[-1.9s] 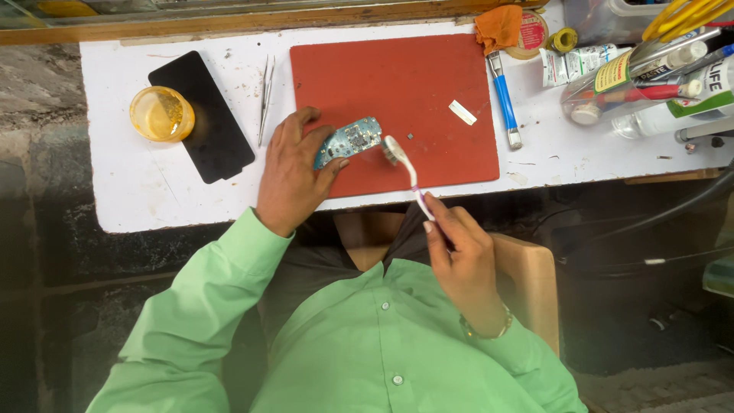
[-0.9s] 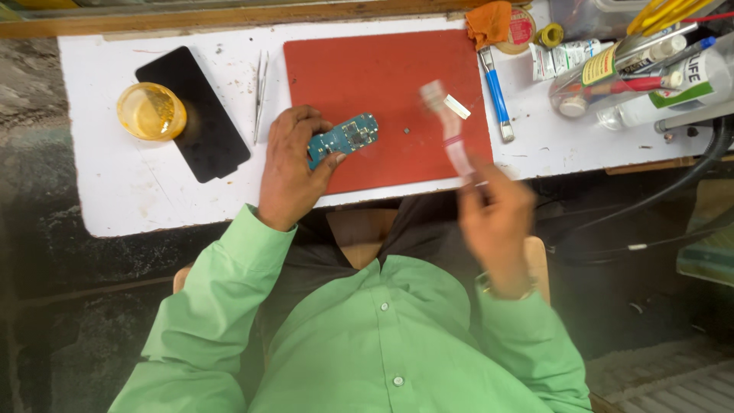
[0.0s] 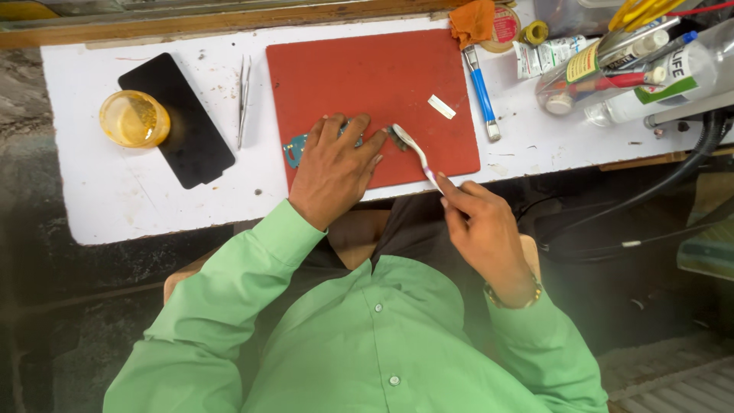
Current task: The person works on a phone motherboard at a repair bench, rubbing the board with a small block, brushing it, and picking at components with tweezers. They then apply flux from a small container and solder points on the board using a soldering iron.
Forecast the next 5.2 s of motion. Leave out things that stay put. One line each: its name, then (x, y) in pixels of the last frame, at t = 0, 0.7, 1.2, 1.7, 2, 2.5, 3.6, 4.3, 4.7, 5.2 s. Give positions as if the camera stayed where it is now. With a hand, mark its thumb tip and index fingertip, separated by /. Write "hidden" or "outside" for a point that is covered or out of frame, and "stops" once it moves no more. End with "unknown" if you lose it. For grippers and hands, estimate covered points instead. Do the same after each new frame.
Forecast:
blue phone motherboard: (321, 146) (321, 146) (321, 146) (321, 146) (321, 146) (321, 146) (321, 146) (321, 146) (331, 143) (339, 149)
purple and white toothbrush: (431, 176) (435, 181) (502, 161) (534, 85) (535, 88) (537, 99) stops
tiny grey chip: hidden (390, 138) (389, 131) (388, 123) (385, 112) (394, 120) (392, 130) (391, 139) (392, 128) (394, 116)
left hand: (376, 158)/(381, 132) (383, 140)/(381, 133) (384, 145)/(383, 141) (387, 122)/(379, 115) (381, 111)/(372, 104) (386, 119)/(374, 114) (386, 125)/(372, 111) (370, 137)/(363, 127) (341, 165)/(327, 129) (339, 164)/(344, 135)
right hand: (444, 201)/(434, 174) (449, 209)/(443, 179) (505, 187)/(509, 158) (529, 115)/(540, 95) (529, 113)/(538, 99) (403, 135)/(408, 118) (394, 134)/(393, 126) (395, 141)/(398, 136) (394, 115)/(398, 112) (397, 126)/(401, 115)

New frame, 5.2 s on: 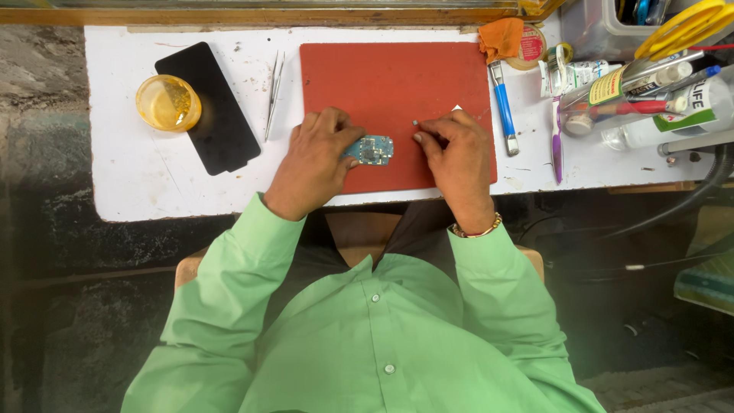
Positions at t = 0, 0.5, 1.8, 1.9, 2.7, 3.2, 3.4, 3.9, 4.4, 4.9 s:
blue phone motherboard: (358, 150) (363, 140) (379, 131) stops
round yellow flux container: (169, 103) (169, 103) (169, 103) (169, 103) (169, 103) (162, 106) (160, 108) (227, 121) (238, 120) (354, 125)
metal tweezers: (273, 96) (273, 96) (273, 96) (273, 96) (273, 96) (273, 96) (273, 96) (394, 129) (506, 159) (438, 163)
black phone screen panel: (209, 108) (209, 108) (209, 108) (209, 108) (209, 108) (209, 108) (209, 108) (206, 104) (177, 90) (177, 90)
left hand: (355, 165)/(363, 137) (355, 151)/(332, 115) (372, 133)/(361, 97) (369, 134)/(359, 98) (201, 157)/(111, 116) (196, 137)/(134, 116) (201, 132)/(127, 120) (269, 148)/(200, 109) (270, 153)/(219, 102) (367, 162)/(339, 99)
right hand: (415, 133)/(420, 123) (390, 170)/(396, 148) (388, 178)/(395, 172) (393, 179)/(402, 170) (559, 164)/(570, 157) (426, 149)/(426, 135) (318, 133)/(295, 115) (314, 102)/(303, 89) (486, 160)/(493, 148) (416, 163)/(425, 149)

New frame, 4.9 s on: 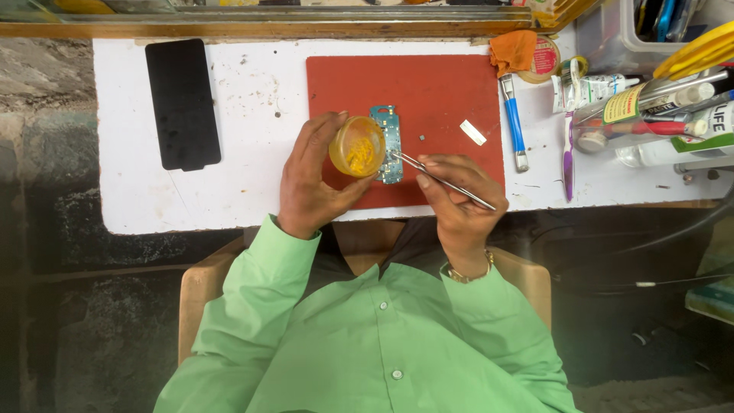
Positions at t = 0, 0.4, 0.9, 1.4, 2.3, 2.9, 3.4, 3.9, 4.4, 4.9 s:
round yellow flux container: (358, 146) (361, 148) (361, 146) (362, 148) (365, 150) (365, 151) (345, 140) (215, 131) stops
metal tweezers: (444, 181) (426, 172) (438, 163) (424, 167) (416, 166) (414, 163) (441, 160) (453, 186) (436, 185) (428, 185)
left hand: (373, 175)/(344, 112) (376, 179)/(351, 116) (376, 177)/(350, 114) (377, 178)/(350, 115) (378, 179)/(356, 118) (379, 180)/(355, 118) (367, 169)/(325, 110) (248, 157)/(182, 122) (337, 182)/(322, 143) (378, 187)/(382, 157)
right hand: (422, 177)/(431, 164) (400, 161)/(404, 151) (414, 162)/(423, 149) (405, 165)/(409, 155) (396, 158)/(399, 149) (399, 162)/(403, 148) (437, 164)/(440, 148) (444, 189)/(453, 175) (427, 190)/(434, 180) (424, 191)/(430, 182)

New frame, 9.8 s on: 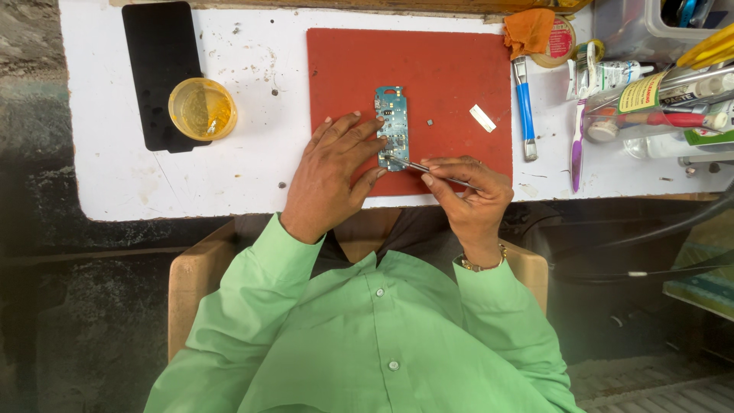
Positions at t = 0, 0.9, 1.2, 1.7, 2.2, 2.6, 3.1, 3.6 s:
metal tweezers: (432, 173) (477, 98) (479, 108) stops
small yellow solder wire spool: (592, 52) (592, 52) (592, 52) (592, 52) (592, 52) (590, 45) (587, 37) (584, 28)
left hand: (382, 172)/(385, 143) (363, 173)/(366, 144) (353, 175)/(357, 145) (350, 174)/(354, 142) (348, 166)/(348, 141) stops
right hand: (432, 177)/(439, 168) (481, 119)/(493, 116) outside outside outside (563, 67)/(562, 57) (548, 54)/(557, 43) (566, 36)/outside

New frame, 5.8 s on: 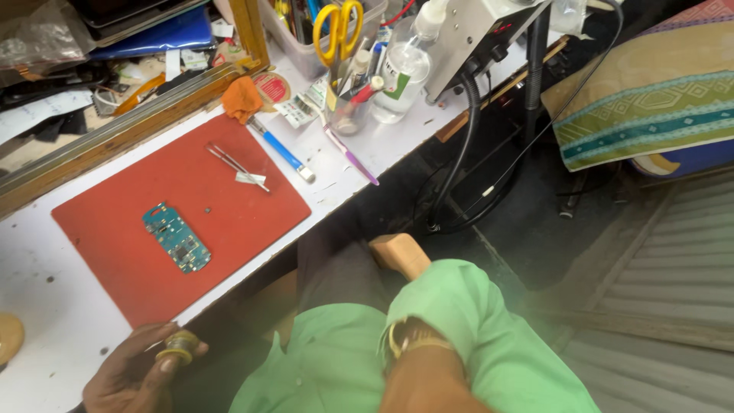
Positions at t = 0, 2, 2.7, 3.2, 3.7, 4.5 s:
small yellow solder wire spool: (178, 348) (154, 323) (169, 263) (160, 264) (98, 284) (143, 274)
dark-handled soldering iron: hidden hidden (297, 199) (292, 198) (209, 264) (298, 228)
left hand: (168, 358)/(166, 336) (155, 331)/(151, 309) (186, 259)/(176, 239) (174, 260)/(164, 242) (102, 283)/(95, 269) (155, 269)/(147, 253)

